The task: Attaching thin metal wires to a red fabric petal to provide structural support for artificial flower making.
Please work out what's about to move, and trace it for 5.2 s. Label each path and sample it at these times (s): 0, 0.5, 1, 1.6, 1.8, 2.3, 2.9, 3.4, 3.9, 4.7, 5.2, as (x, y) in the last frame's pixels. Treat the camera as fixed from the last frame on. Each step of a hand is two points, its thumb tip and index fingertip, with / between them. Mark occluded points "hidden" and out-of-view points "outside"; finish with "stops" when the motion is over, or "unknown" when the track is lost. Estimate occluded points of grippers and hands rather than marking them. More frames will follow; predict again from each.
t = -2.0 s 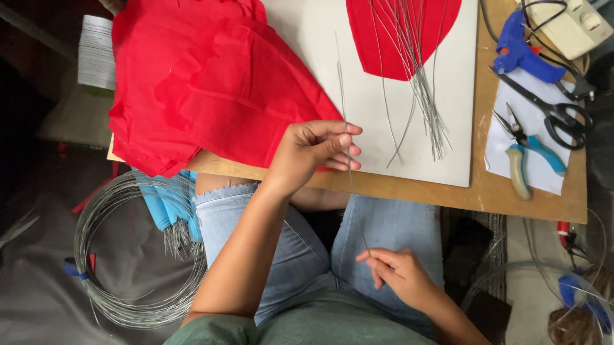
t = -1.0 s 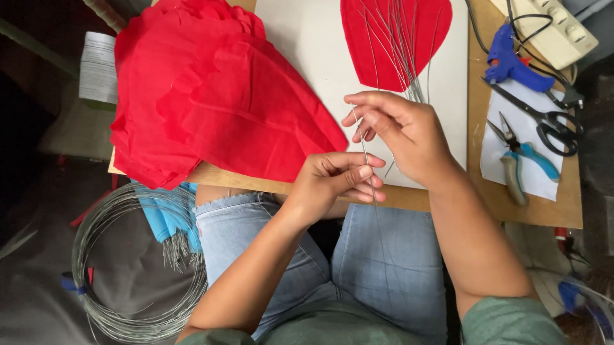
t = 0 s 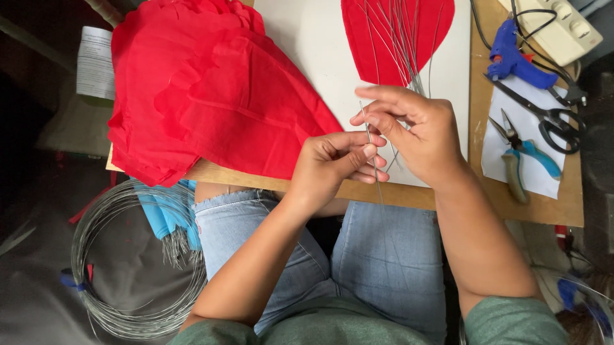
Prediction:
pair of thin metal wires: (380, 196) (381, 194) (373, 190) (381, 185) (382, 187) (368, 177) (368, 167) (389, 167) (391, 164) (381, 176) (378, 172)
left hand: (375, 149)/(383, 142) (375, 144)/(383, 138) (373, 136)/(379, 136) (383, 162)/(385, 157) (384, 166)/(386, 161) (367, 150)/(367, 141) (372, 152)/(368, 137) (385, 189)/(381, 180) (396, 201)/(389, 193) (392, 185)/(386, 179) (387, 179)/(381, 174)
right hand: (366, 114)/(357, 92) (366, 114)/(359, 94) (362, 117)/(364, 116) (370, 100)/(374, 99) (369, 98)/(375, 98) (385, 162)/(379, 161) (375, 175)/(368, 175) (391, 165)/(389, 168) (393, 168)/(393, 171) (402, 193)/(400, 184) (386, 220)/(385, 222)

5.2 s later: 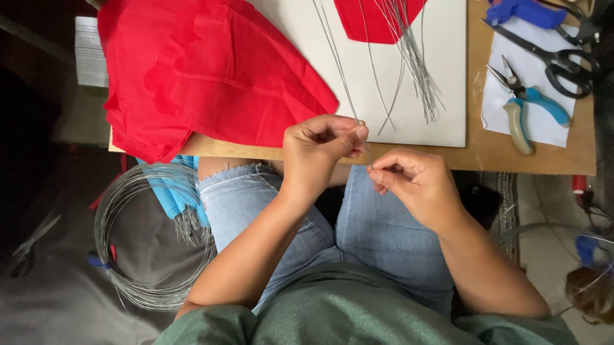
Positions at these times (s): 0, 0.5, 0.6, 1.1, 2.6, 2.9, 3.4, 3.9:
pair of thin metal wires: (359, 125) (353, 121) (358, 122) (342, 112) (331, 186) (331, 171) (333, 169) (339, 172)
left hand: (367, 129)/(362, 125) (363, 122)/(357, 119) (366, 123)/(359, 120) (347, 108)/(341, 107) (344, 191)/(346, 189) (335, 174)/(342, 169) (339, 169)/(346, 164) (343, 175)/(352, 169)
right hand: (372, 173)/(371, 176) (364, 158)/(363, 157) (365, 149)/(364, 152) (364, 173)/(362, 168) (350, 185)/(351, 192) (360, 165)/(366, 167) (364, 153)/(361, 158) (355, 160)/(368, 164)

